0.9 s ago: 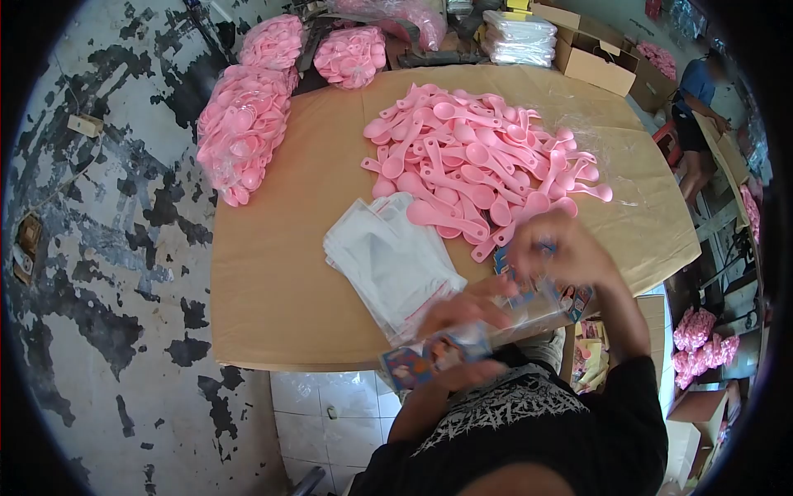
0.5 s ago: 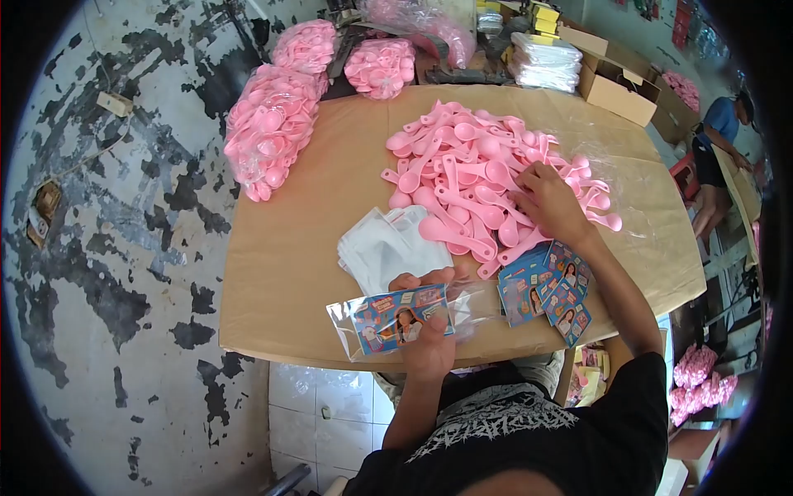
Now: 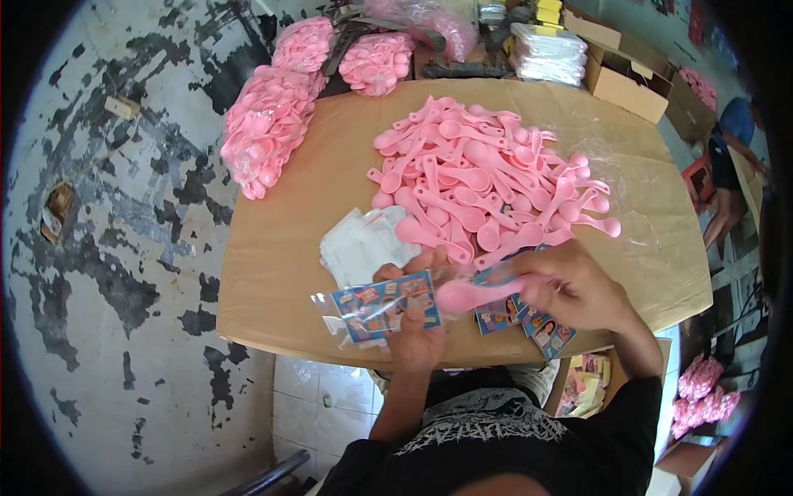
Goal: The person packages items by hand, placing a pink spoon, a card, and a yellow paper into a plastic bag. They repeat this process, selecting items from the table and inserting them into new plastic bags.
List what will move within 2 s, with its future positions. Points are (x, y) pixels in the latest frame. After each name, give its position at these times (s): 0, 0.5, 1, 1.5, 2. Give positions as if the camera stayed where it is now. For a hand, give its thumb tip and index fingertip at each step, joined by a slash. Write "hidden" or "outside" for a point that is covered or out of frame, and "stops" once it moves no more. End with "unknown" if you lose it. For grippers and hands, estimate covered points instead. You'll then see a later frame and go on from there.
clear plastic bag: (399, 306) (548, 208) (502, 294) (507, 304) (495, 306)
blue printed card with yellow back: (387, 306) (529, 211) (501, 322) (497, 333) (488, 342)
pink plastic spoon: (486, 293) (544, 211) (531, 271) (520, 309) (509, 318)
left hand: (415, 309)/(394, 271) (507, 326)/(420, 234) (496, 312)/(499, 274) (491, 311)/(501, 295) (475, 296)/(484, 273)
right hand: (513, 301)/(497, 275) (591, 217)/(593, 212) (520, 260)/(519, 202) (512, 249)/(507, 212) (507, 264)/(502, 253)

